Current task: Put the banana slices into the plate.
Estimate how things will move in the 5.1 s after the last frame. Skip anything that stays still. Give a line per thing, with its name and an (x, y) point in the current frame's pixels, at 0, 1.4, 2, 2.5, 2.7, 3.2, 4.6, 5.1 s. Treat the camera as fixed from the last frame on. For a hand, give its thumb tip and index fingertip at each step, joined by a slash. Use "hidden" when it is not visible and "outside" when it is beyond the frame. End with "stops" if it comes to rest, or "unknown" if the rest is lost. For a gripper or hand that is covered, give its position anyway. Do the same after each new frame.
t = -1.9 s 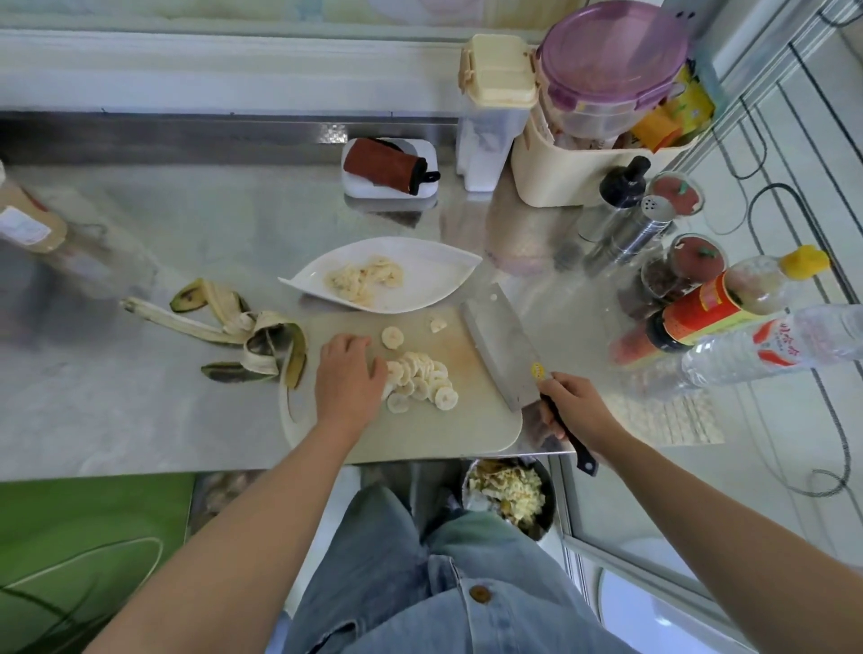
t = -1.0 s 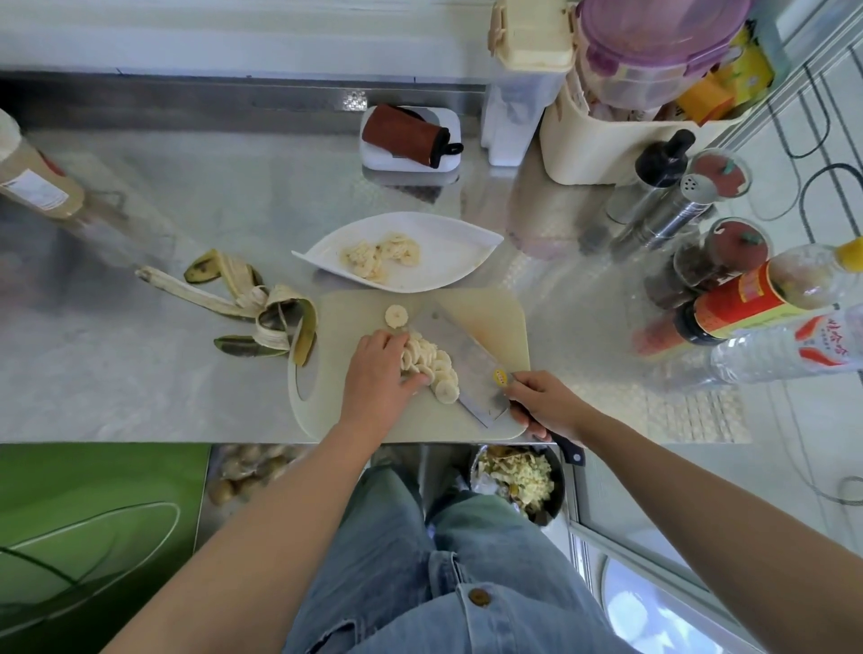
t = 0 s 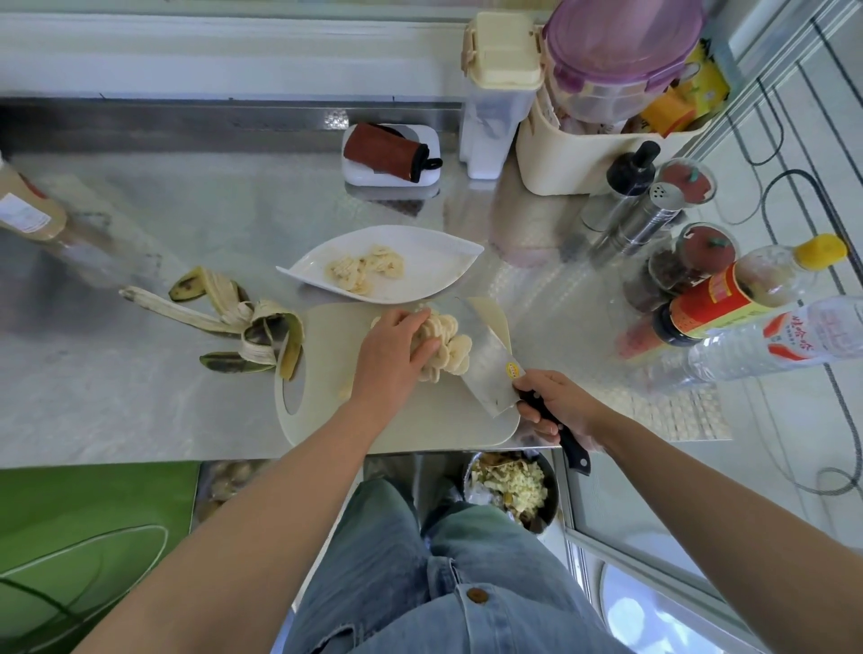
cleaver with black handle: (498, 368) (440, 273) (458, 277) (459, 271) (459, 267) (457, 265) (470, 399) (435, 396)
bunch of banana slices: (441, 340) (405, 264) (416, 269) (416, 264) (423, 265) hidden (384, 273) (384, 273)
bunch of banana slices: (401, 381) (401, 381) (401, 381) (401, 381) (401, 381) (401, 381) (391, 378) (382, 378)
left hand: (433, 338)/(426, 308) (400, 273)/(405, 246) (406, 263)/(411, 237) (395, 266)/(400, 250) (411, 273)/(425, 249) (416, 290)/(430, 264) (376, 408)/(356, 372) (378, 386)/(354, 343)
right hand: (515, 383)/(530, 401) (462, 288)/(467, 300) (476, 289)/(483, 308) (479, 285)/(483, 303) (476, 283)/(482, 297) (473, 282)/(476, 294) (494, 410)/(502, 434) (453, 401)/(463, 423)

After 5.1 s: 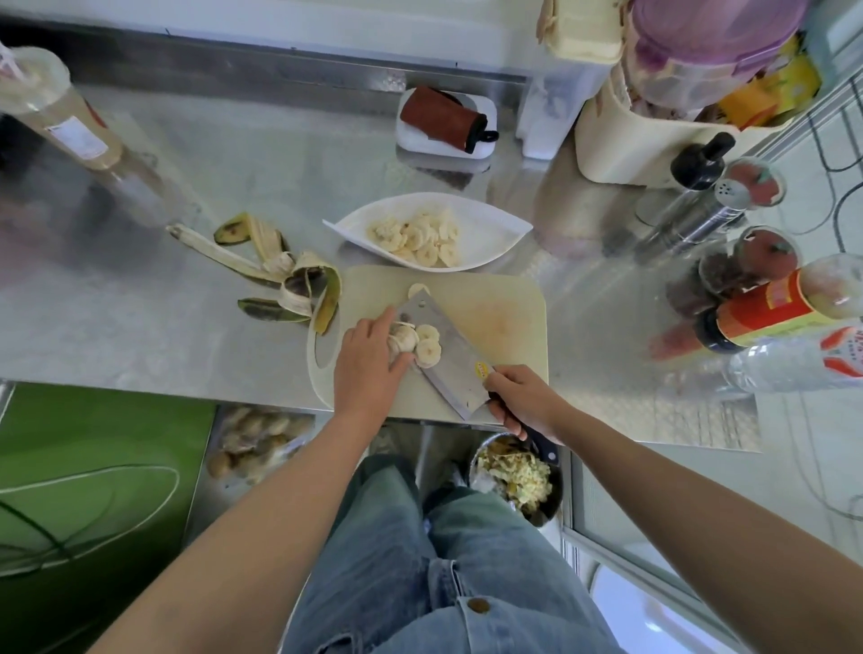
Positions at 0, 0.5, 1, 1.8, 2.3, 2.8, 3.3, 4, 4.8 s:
cleaver with black handle: (467, 368) (477, 357) (505, 285) (520, 248) (522, 245) (541, 258) (515, 315) (492, 355) (487, 352)
bunch of banana slices: (415, 342) (429, 326) (459, 248) (488, 217) (474, 232) (458, 233) stops
single banana slice: (418, 290) (418, 290) (418, 290) (418, 290) (418, 290) (418, 290) (418, 290) (418, 290) (409, 310)
left hand: (410, 351)/(391, 305) (417, 333)/(411, 301) (444, 251)/(443, 218) (463, 219)/(466, 198) (460, 252)/(474, 232) (466, 244)/(471, 224) (422, 245)/(423, 248) (395, 305)/(394, 283) (397, 316)/(404, 301)
right hand: (484, 376)/(492, 398) (500, 373)/(506, 389) (523, 304)/(530, 319) (537, 272)/(535, 284) (538, 265)/(542, 278) (559, 270)/(566, 292) (545, 329)/(554, 347) (516, 368)/(521, 393) (510, 363)/(517, 390)

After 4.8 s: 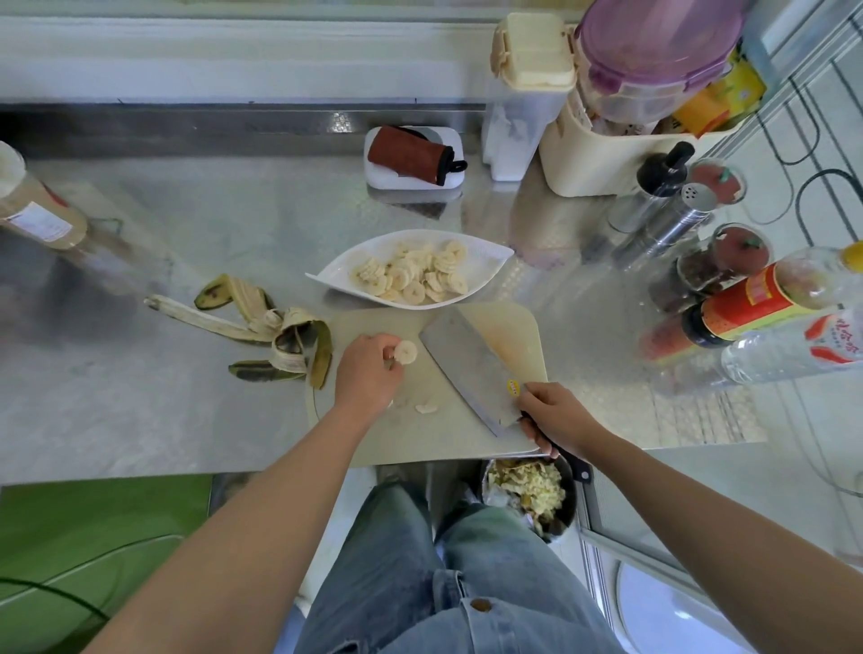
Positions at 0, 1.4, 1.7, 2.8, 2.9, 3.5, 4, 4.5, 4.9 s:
cleaver with black handle: (488, 383) (466, 423) (501, 409) (481, 391) (494, 367) (523, 294) (535, 290) (541, 295) (532, 296)
single banana slice: (405, 352) (409, 392) (441, 372) (422, 349) (437, 323) (479, 234) (498, 234) (504, 239) (488, 239)
banana end piece: hidden (394, 406) (395, 405) (419, 363) (432, 338) (463, 260) hidden hidden hidden
left hand: (394, 358)/(398, 342) (401, 412)/(392, 399) (403, 412)/(392, 394) (431, 370)/(414, 359) (440, 345)/(427, 333) (465, 269)/(458, 249) (467, 288)/(472, 265) (460, 294)/(454, 295) (443, 280)/(436, 272)
right hand: (513, 391)/(524, 419) (497, 432)/(506, 457) (529, 421)/(536, 446) (504, 401)/(516, 429) (517, 378)/(526, 407) (537, 301)/(538, 324) (553, 307)/(558, 326) (560, 308)/(569, 331) (549, 305)/(560, 329)

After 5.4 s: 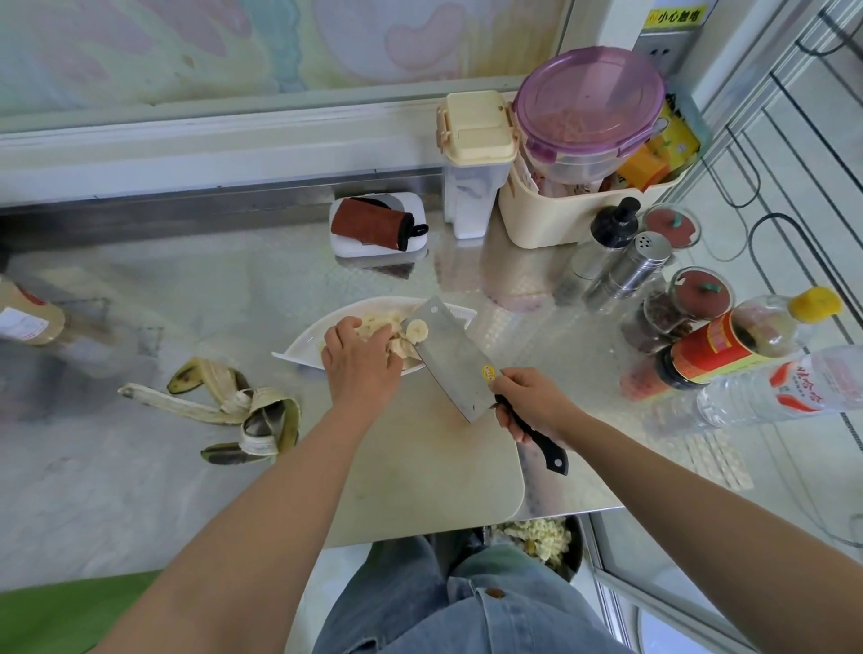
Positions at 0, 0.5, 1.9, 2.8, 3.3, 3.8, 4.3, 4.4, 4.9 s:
cleaver with black handle: (468, 371) (483, 371) (488, 366) (407, 374) (365, 381) (359, 378) (362, 369) (367, 370) (361, 387)
left hand: (389, 351)/(387, 327) (445, 352)/(456, 324) (429, 361)/(422, 329) (375, 361)/(393, 359) (337, 358)/(355, 359) (323, 352)/(336, 361) (332, 345)/(339, 360) (335, 348)/(346, 358) (337, 350)/(326, 366)
right hand: (490, 381)/(502, 401) (495, 371)/(510, 397) (512, 383)/(520, 402) (444, 365)/(439, 332) (371, 354)/(356, 328) (385, 314)/(384, 320) (416, 301)/(366, 329) (410, 304)/(369, 333) (393, 347)/(414, 300)

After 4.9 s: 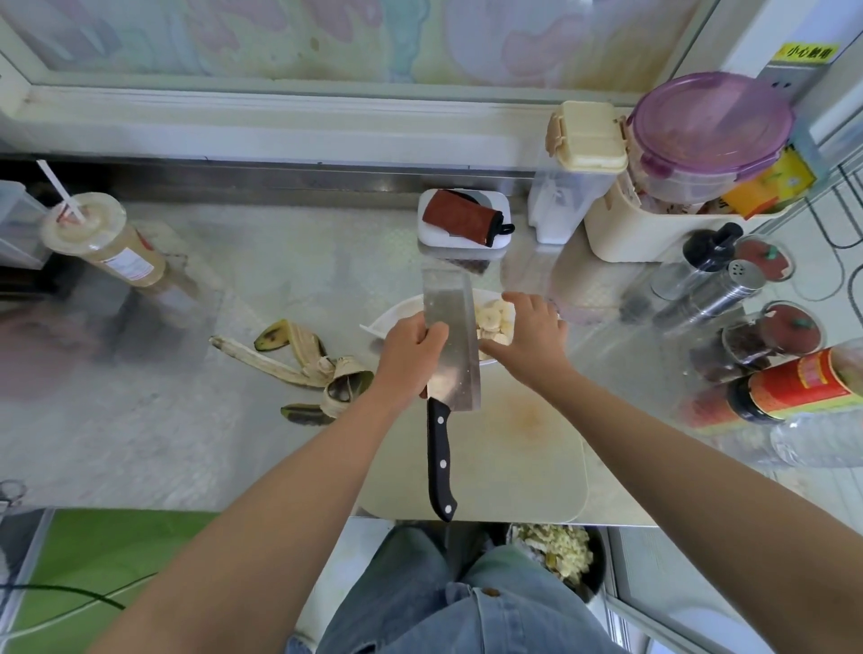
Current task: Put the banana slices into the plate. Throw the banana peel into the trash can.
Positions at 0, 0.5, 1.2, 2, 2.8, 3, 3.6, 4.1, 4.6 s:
cleaver with black handle: (452, 368) (442, 362) (624, 365) (619, 417) stops
banana peel: (313, 371) (313, 371) (313, 371) (313, 371) (313, 371) (313, 371) (323, 381) (325, 341) (341, 344)
left hand: (436, 329)/(429, 342) (426, 322)/(424, 342) (507, 380)/(501, 399) (435, 467)/(413, 427) (301, 419)/(289, 390) (294, 407)/(289, 372) (310, 386)/(328, 351) (315, 330)/(304, 328) (336, 320)/(353, 325)
right hand: (480, 336)/(505, 294) (479, 324)/(500, 286) (623, 380)/(624, 410) (624, 462)/(648, 422) (405, 435)/(417, 392) (336, 425)/(358, 347) (344, 403)/(353, 384) (348, 357)/(343, 325) (326, 377)/(369, 319)

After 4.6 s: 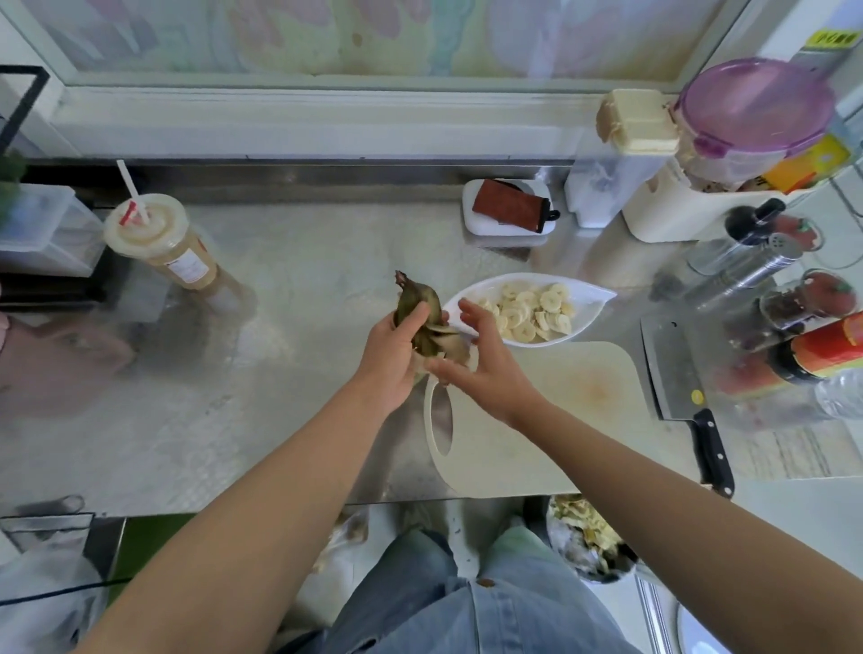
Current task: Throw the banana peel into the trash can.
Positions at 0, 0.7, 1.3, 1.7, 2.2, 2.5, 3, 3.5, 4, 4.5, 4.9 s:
banana peel: (431, 330) (567, 399) (695, 491) (715, 513) (728, 549) (702, 547) (644, 543) stops
left hand: (427, 307)/(439, 312) (553, 399)/(585, 366) (763, 490)/(770, 538) (833, 519)/(751, 509) (787, 544)/(796, 560) (741, 527)/(740, 527) (749, 543)/(761, 542) (765, 568)/(771, 560) (733, 556)/(736, 533) (706, 533)/(709, 518) (602, 471)/(605, 465)
right hand: (429, 362)/(457, 305) (587, 433)/(584, 421) (761, 490)/(714, 475) (788, 534)/(772, 527) (815, 569)/(830, 579) (778, 548)/(784, 561) (776, 544)/(752, 542) (769, 559)/(760, 561) (759, 554)/(770, 566) (743, 559)/(744, 546) (686, 478)/(674, 476)

